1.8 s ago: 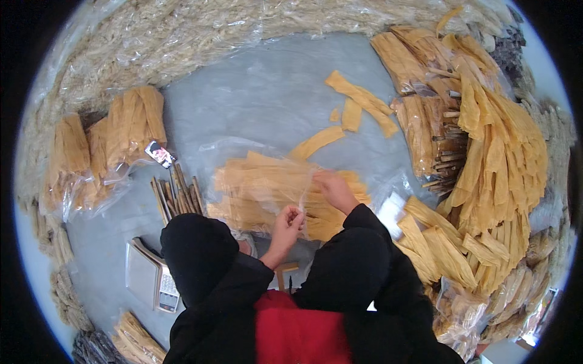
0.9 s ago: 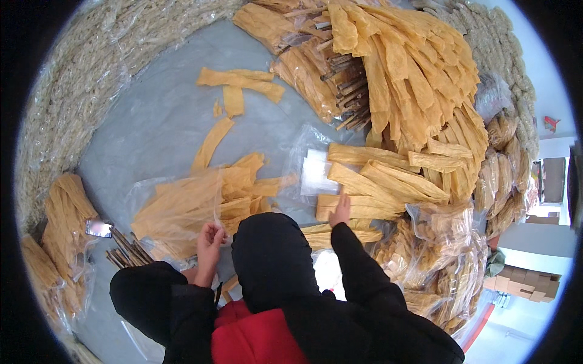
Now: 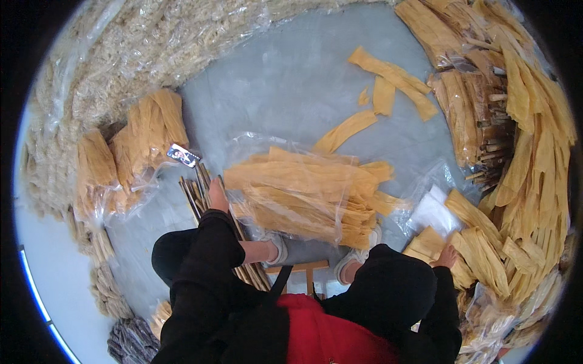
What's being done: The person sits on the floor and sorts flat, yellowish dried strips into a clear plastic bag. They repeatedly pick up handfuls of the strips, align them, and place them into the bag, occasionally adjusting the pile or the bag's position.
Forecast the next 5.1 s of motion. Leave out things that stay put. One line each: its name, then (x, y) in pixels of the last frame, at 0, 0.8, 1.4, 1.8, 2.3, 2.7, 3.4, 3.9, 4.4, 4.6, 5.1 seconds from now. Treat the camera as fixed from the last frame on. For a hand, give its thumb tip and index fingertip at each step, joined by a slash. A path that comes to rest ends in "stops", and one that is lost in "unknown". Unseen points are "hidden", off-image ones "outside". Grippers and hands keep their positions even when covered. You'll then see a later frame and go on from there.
clear plastic bag of dried strips: (287, 191) (301, 189) (320, 195) (320, 195) (320, 195) (320, 195) (320, 195) (320, 195) (320, 195) (320, 195) (315, 198)
bunch of yellow dried strips: (435, 253) (444, 270) (427, 281) (428, 303) (428, 303) (428, 303) (428, 303) (437, 297) (411, 291) (414, 295) (433, 275)
bunch of yellow dried strips: hidden hidden (444, 275) (451, 270) (438, 261) (442, 256) (444, 251) stops
left hand: (218, 180)/(221, 176) (241, 172)/(246, 168) (278, 214)/(261, 198) (289, 223)/(275, 203) (295, 227)/(286, 206) (295, 231)/(287, 209) (295, 233)/(289, 211) (297, 234)/(297, 219) (293, 235)/(297, 225) (300, 235)/(305, 225) (344, 224)/(353, 209)
right hand: (431, 262)/(451, 239) (425, 267)/(436, 252) (428, 266)/(430, 259) (445, 267)/(453, 257) (422, 250)/(431, 233) (407, 242)/(421, 224) (402, 242)/(421, 227) (423, 266)/(423, 261) (389, 274)/(396, 258) (393, 276)/(398, 265) (423, 260)/(429, 251)

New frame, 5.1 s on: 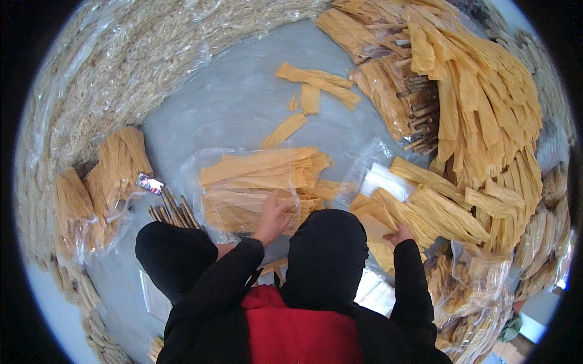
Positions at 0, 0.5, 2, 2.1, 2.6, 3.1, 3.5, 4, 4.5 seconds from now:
clear plastic bag of dried strips: (248, 189) (234, 191) (220, 185) (222, 182) (238, 178) (253, 177) (254, 176) (247, 176) (232, 189)
bunch of yellow dried strips: (383, 232) (296, 173) (228, 169) (229, 165) (274, 156) hidden hidden hidden hidden
bunch of yellow dried strips: (394, 211) (394, 211) (394, 211) (394, 211) (394, 211) (394, 211) (398, 216) (385, 226) (377, 217)
left hand: (287, 214)/(291, 198) (269, 193)/(272, 188) (292, 212)/(289, 188) (284, 206)/(284, 191) (281, 203)/(286, 198) (278, 206)/(283, 201) (272, 205)/(276, 200) (270, 208)/(267, 194) (261, 212)/(260, 212)
right hand: (384, 235)/(387, 225) (347, 201)/(343, 184) (272, 178)/(269, 175) (280, 172)/(276, 170) (327, 174)/(330, 165) (351, 174)/(363, 171) (364, 187)/(382, 174) (378, 230)/(380, 221) (377, 231)/(384, 222)

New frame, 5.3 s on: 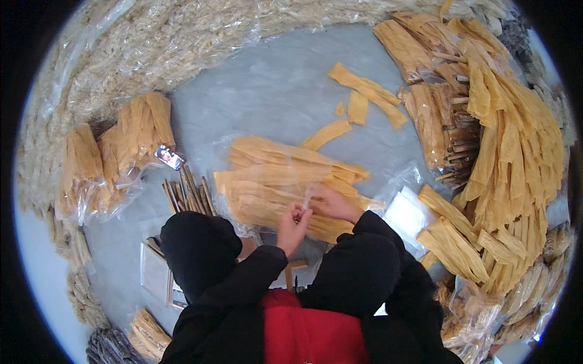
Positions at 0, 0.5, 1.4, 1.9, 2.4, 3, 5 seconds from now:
clear plastic bag of dried strips: (269, 185) (277, 181) (291, 178) (273, 182) (269, 183) (273, 181) (303, 181)
bunch of yellow dried strips: (453, 249) (453, 249) (445, 257) (434, 231) (343, 213) (321, 209) hidden
left hand: (309, 212)/(305, 212) (298, 211)/(294, 212) (299, 215)/(294, 215) (296, 208)/(294, 207) (306, 208)/(303, 209) (308, 207)/(305, 208) (288, 224)/(295, 191)
right hand: (312, 205)/(307, 194) (338, 230)/(338, 220) (441, 244)/(442, 241) (426, 241)/(430, 225) (333, 226)/(333, 211) (401, 213)/(407, 210) (430, 218)/(442, 197)

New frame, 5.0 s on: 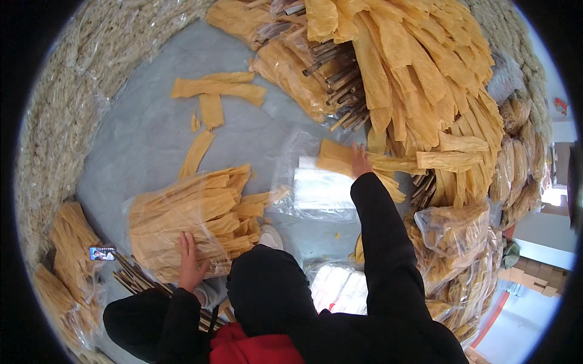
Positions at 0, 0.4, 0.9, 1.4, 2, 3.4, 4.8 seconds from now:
clear plastic bag of dried strips: (177, 226) (177, 226) (177, 226) (177, 226) (165, 242) (147, 248) (162, 240)
bunch of yellow dried strips: (360, 162) (344, 175) (353, 230) (368, 223) (312, 208) (231, 212) (212, 210)
right hand: (353, 167)/(353, 140) (339, 184)/(340, 172) (356, 217)/(357, 205) (368, 212)/(375, 205) (322, 222)/(317, 195) (243, 215)/(238, 195) (211, 199)/(209, 185)

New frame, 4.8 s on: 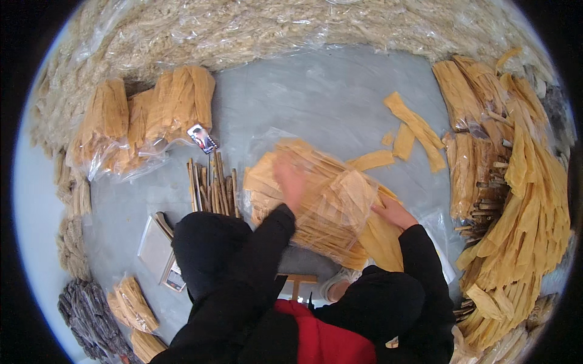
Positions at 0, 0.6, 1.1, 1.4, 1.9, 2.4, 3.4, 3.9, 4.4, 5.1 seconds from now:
bunch of yellow dried strips: (372, 217) (355, 199) (363, 202) (343, 182) (334, 179) (328, 176) hidden hidden hidden hidden
left hand: (302, 167)/(290, 156) (289, 182)/(273, 161) (351, 221)/(345, 214) (356, 221)/(352, 220) (360, 221)/(356, 219) (363, 226)/(358, 224) (319, 245)/(331, 221) (304, 239)/(309, 218) (294, 238)/(300, 214) (292, 243)/(300, 218)
right hand: (371, 207)/(372, 194) (359, 197)/(366, 188) (410, 236)/(408, 228) (398, 204)/(400, 200) (401, 204)/(398, 196) (400, 203)/(398, 199) (374, 272)/(384, 267) (368, 288)/(382, 287) (396, 300)/(406, 302) (465, 288)/(467, 288)

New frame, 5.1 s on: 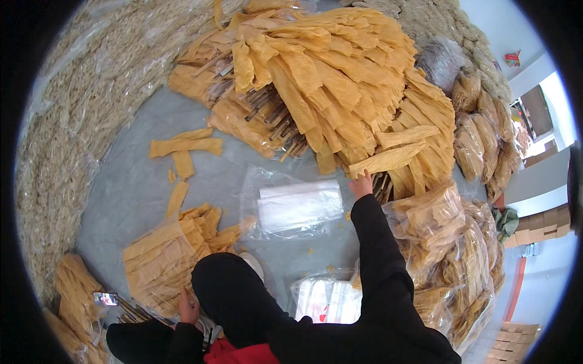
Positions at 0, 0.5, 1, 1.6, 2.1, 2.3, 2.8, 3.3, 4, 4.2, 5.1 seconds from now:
long flat yellow dried strip: (387, 159) (390, 159) (365, 151) (122, 240) (92, 350) (105, 361) (104, 358) outside outside outside (179, 313)
wooden stick hung with dried strips: hidden hidden hidden (398, 171) (414, 153) (411, 150) (410, 154) (293, 238) (192, 305) (195, 308) (221, 306)
left hand: (197, 303)/(182, 284) (194, 299)/(180, 282) (189, 245)/(181, 227) (121, 242)/(124, 233) (83, 347)/(81, 340) (94, 357)/(96, 350) (104, 355)/(102, 346) (115, 363)/(112, 353) outside/(122, 360) (137, 358)/(129, 349) (208, 298)/(194, 274)
right hand: (358, 174)/(363, 170) (367, 171)/(366, 171) (297, 221)/(299, 208) (361, 176)/(364, 172) (385, 158)/(382, 157) (389, 151)/(387, 153) (378, 167)/(374, 166) (232, 234)/(225, 226) (156, 277)/(143, 271) (157, 273)/(142, 273) (175, 267)/(154, 272)

